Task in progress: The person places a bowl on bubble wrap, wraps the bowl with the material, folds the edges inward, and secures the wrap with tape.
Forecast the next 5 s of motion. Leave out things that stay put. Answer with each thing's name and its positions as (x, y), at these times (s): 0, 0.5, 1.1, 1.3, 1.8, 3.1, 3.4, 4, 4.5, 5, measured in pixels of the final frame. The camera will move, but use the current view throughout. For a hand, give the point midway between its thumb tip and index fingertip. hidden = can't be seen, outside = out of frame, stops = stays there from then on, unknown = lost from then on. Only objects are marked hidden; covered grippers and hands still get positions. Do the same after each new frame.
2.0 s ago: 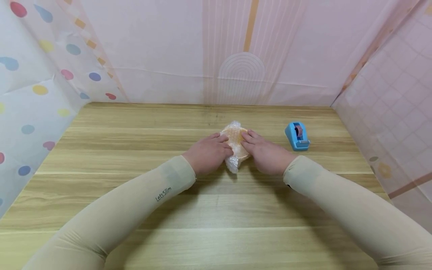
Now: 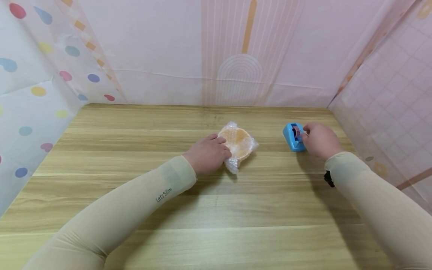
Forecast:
blue tape dispenser: (294, 137) (294, 138) (293, 137) (293, 137) (294, 137) (288, 139) stops
right hand: (291, 132) (289, 140) (290, 141) (290, 141) (289, 142) (287, 139) (285, 138) (283, 138) (287, 139) (287, 136)

